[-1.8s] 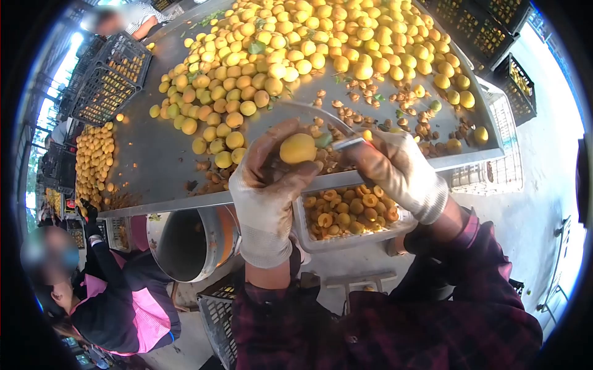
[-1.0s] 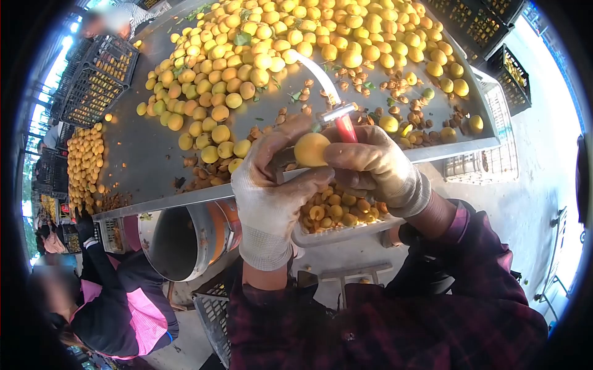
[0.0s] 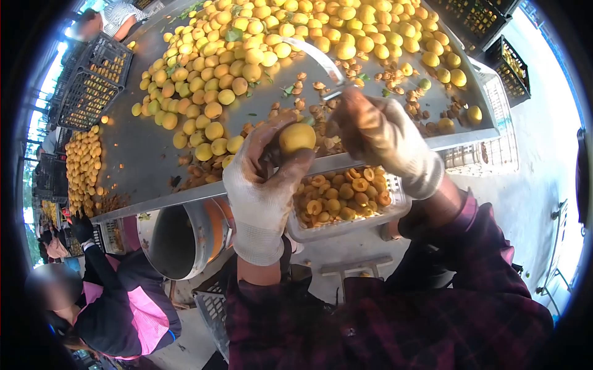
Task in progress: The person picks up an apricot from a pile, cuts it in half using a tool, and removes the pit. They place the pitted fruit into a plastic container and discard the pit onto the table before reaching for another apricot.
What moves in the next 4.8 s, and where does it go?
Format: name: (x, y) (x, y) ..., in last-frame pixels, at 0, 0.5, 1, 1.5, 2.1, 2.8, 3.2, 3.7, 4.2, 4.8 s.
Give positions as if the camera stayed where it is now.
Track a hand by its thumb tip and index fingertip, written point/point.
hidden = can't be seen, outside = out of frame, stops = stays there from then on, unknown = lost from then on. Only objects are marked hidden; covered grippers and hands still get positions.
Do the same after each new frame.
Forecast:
curved knife with red handle: (339, 87) (350, 158) (350, 166) (350, 171) (323, 145) (289, 149) (272, 154) (318, 142) (339, 99) (466, 81)
yellow apricot: (297, 139) (292, 163) (297, 174) (302, 175) (300, 135) (271, 141) (259, 142) (239, 151) (308, 164) (348, 155)
left hand: (311, 156)/(291, 120) (302, 180)/(292, 143) (303, 192)/(296, 155) (302, 193)/(301, 155) (282, 142)/(305, 119) (255, 137)/(273, 127) (238, 141)/(257, 128) (218, 157)/(232, 143) (306, 179)/(306, 157) (342, 161)/(349, 157)
right hand: (347, 100)/(340, 132) (361, 175)/(361, 154) (361, 177)/(360, 159) (366, 181)/(359, 171) (319, 170)/(324, 160) (289, 172)/(301, 155) (267, 173)/(271, 173) (297, 164)/(301, 162) (326, 140)/(318, 143) (440, 68)/(420, 114)

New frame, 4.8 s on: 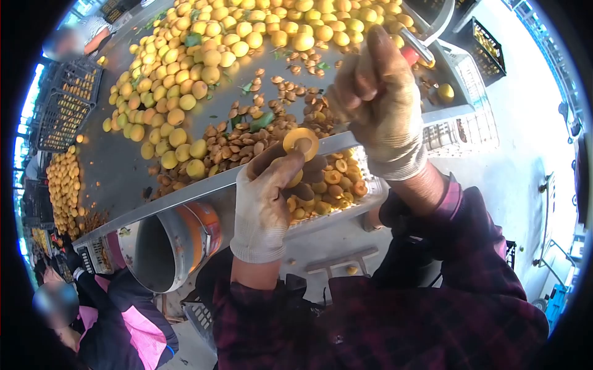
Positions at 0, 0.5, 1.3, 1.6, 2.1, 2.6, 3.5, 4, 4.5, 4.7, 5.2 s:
curved knife with red handle: (420, 43) (368, 52) (397, 19) (339, 22) (169, 84) (155, 92) (239, 122) (260, 89) (269, 96) (275, 130) (293, 143)
yellow apricot: (301, 144) (308, 156) (265, 105) hidden hidden hidden hidden hidden hidden hidden hidden
yellow-orange apricot: hidden hidden hidden hidden (174, 100) (161, 116) (219, 140) (244, 149) (220, 143) (200, 147) (208, 144)
left hand: (292, 150)/(304, 147) (307, 172)/(313, 158) (258, 107)/(258, 102) (329, 172)/(311, 149) (302, 199)/(290, 180) (199, 178)/(179, 157) (233, 163)/(208, 118) (258, 168)/(229, 110) (219, 160)/(210, 116) (191, 164)/(197, 115) (200, 154)/(200, 115)
right hand: (387, 34)/(370, 88) (331, 51)/(332, 108) (372, 10)/(352, 48) (315, 32)/(309, 63) (178, 110)/(181, 96) (166, 130)/(165, 106) (244, 140)/(243, 137) (248, 136)/(250, 128) (268, 117)/(276, 135) (275, 151)/(289, 152) (299, 167)/(303, 146)

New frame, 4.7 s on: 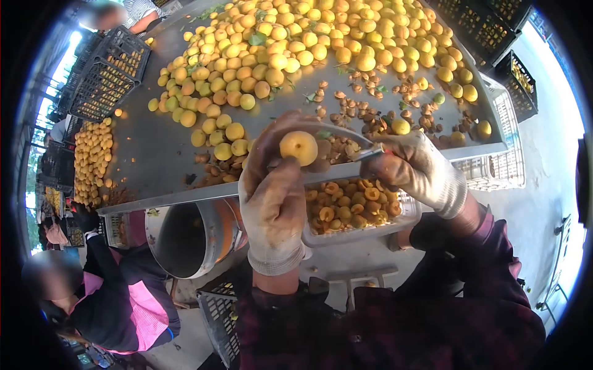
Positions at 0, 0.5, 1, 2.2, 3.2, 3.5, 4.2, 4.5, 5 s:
curved knife with red handle: (365, 147) (367, 160) (342, 156) (322, 143) (305, 153) (322, 156) (353, 122) (370, 106) (465, 93)
yellow-orange apricot: (298, 148) (305, 147) (306, 144) (306, 134) (302, 144) (314, 145) (331, 155) (341, 157) (365, 163)
left hand: (292, 162)/(294, 117) (299, 155)/(297, 118) (287, 149)/(301, 121) (290, 136)/(307, 128) (307, 165)/(301, 137) (302, 160)/(305, 135) (325, 176)/(330, 159) (342, 176)/(346, 155) (371, 173)/(362, 144)
right hand: (375, 166)/(366, 167) (372, 181)/(373, 163) (343, 173)/(345, 173) (315, 168)/(310, 163) (322, 171)/(304, 203) (343, 160)/(337, 214) (341, 161)/(336, 148) (392, 124)/(354, 138) (437, 84)/(427, 128)

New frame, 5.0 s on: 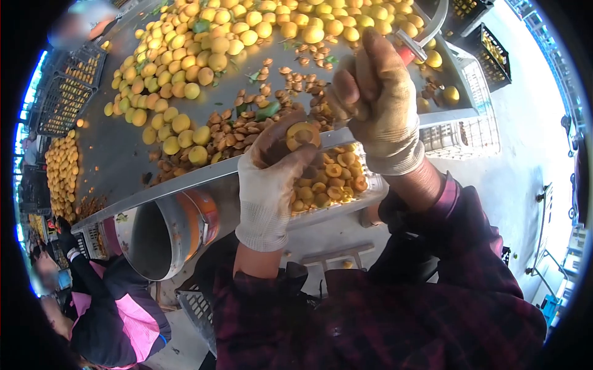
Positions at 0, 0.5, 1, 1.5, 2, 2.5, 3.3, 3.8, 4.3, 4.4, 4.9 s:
curved knife with red handle: (413, 43) (377, 60) (360, 44) (360, 24) (171, 89) (155, 65) (289, 90) (314, 119) (285, 133) (276, 131) (269, 127)
yellow-orange apricot: (303, 138) (310, 151) (284, 117) hidden hidden hidden hidden hidden hidden hidden hidden
yellow apricot: hidden hidden hidden hidden hidden (161, 108) (230, 122) (239, 120) (235, 114) (235, 108) (239, 106)
left hand: (310, 148)/(300, 118) (320, 153)/(313, 134) (290, 119)/(288, 112) (320, 149)/(315, 142) (306, 187)/(299, 180) (193, 154)/(180, 146) (243, 146)/(229, 97) (244, 140)/(237, 92) (236, 125)/(242, 92) (235, 115)/(241, 85) (230, 111)/(244, 98)
right hand: (375, 37)/(369, 89) (324, 60)/(330, 111) (342, 30)/(328, 64) (342, 23)/(333, 59) (173, 109)/(191, 106) (161, 119)/(168, 94) (295, 112)/(298, 111) (323, 129)/(332, 144) (290, 144)/(296, 170) (276, 150)/(276, 175) (260, 149)/(260, 158)

